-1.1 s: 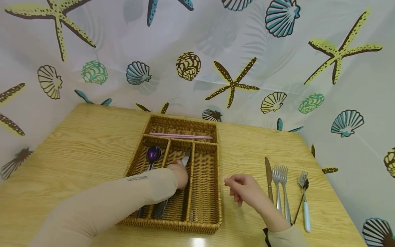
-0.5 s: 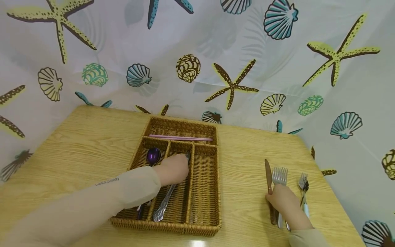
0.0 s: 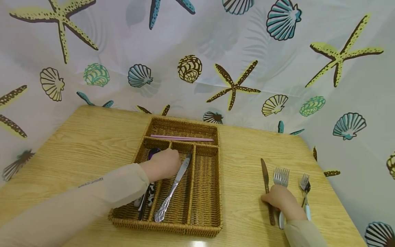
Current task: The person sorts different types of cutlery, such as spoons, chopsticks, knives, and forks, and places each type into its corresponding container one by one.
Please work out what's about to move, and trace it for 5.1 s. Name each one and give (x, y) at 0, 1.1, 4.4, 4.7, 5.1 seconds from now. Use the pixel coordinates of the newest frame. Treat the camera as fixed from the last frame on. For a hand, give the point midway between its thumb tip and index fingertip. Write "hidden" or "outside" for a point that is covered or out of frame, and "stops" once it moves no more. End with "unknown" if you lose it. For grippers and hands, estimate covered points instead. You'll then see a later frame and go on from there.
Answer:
bronze knife: (268, 192) (251, 179) hidden (182, 188) (182, 188)
left hand: (173, 166) (185, 161) unknown
right hand: (265, 197) (249, 185) (277, 203) (276, 207) (271, 201)

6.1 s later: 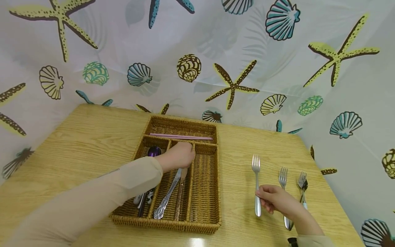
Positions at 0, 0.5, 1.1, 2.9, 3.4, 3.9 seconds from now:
silver fork: (257, 185) (250, 182) (239, 180) (202, 182) (199, 183) (199, 185)
left hand: (194, 155) (198, 155) (206, 155) (206, 171) (211, 171) (208, 161)
right hand: (255, 192) (248, 190) (239, 189) (235, 187) (269, 195) unknown

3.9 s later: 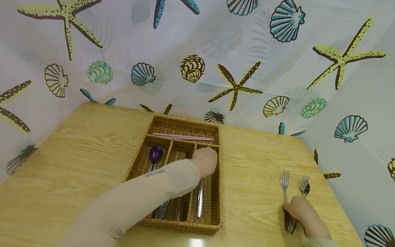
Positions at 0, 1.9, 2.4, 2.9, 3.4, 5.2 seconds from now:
silver fork: hidden (244, 181) (233, 179) (216, 178) (202, 180) (205, 185)
blue-handled fork: (306, 204) (306, 204) (306, 204) (306, 204) (306, 204) (298, 197)
left hand: (210, 162) (205, 160) (213, 158) (217, 169) (206, 175) unknown

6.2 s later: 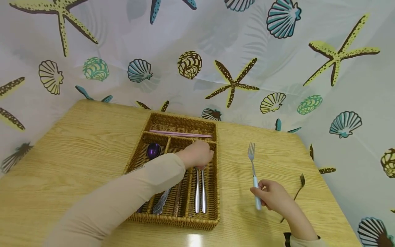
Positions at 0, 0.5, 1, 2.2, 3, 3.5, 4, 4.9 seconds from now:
blue-handled fork: (255, 176) (237, 174) (218, 174) (205, 184) (201, 187) stops
black fork: (294, 199) (294, 199) (294, 199) (294, 199) (283, 192) (277, 189) (263, 184) (236, 180)
right hand: (251, 189) (234, 186) (218, 183) (247, 183) unknown

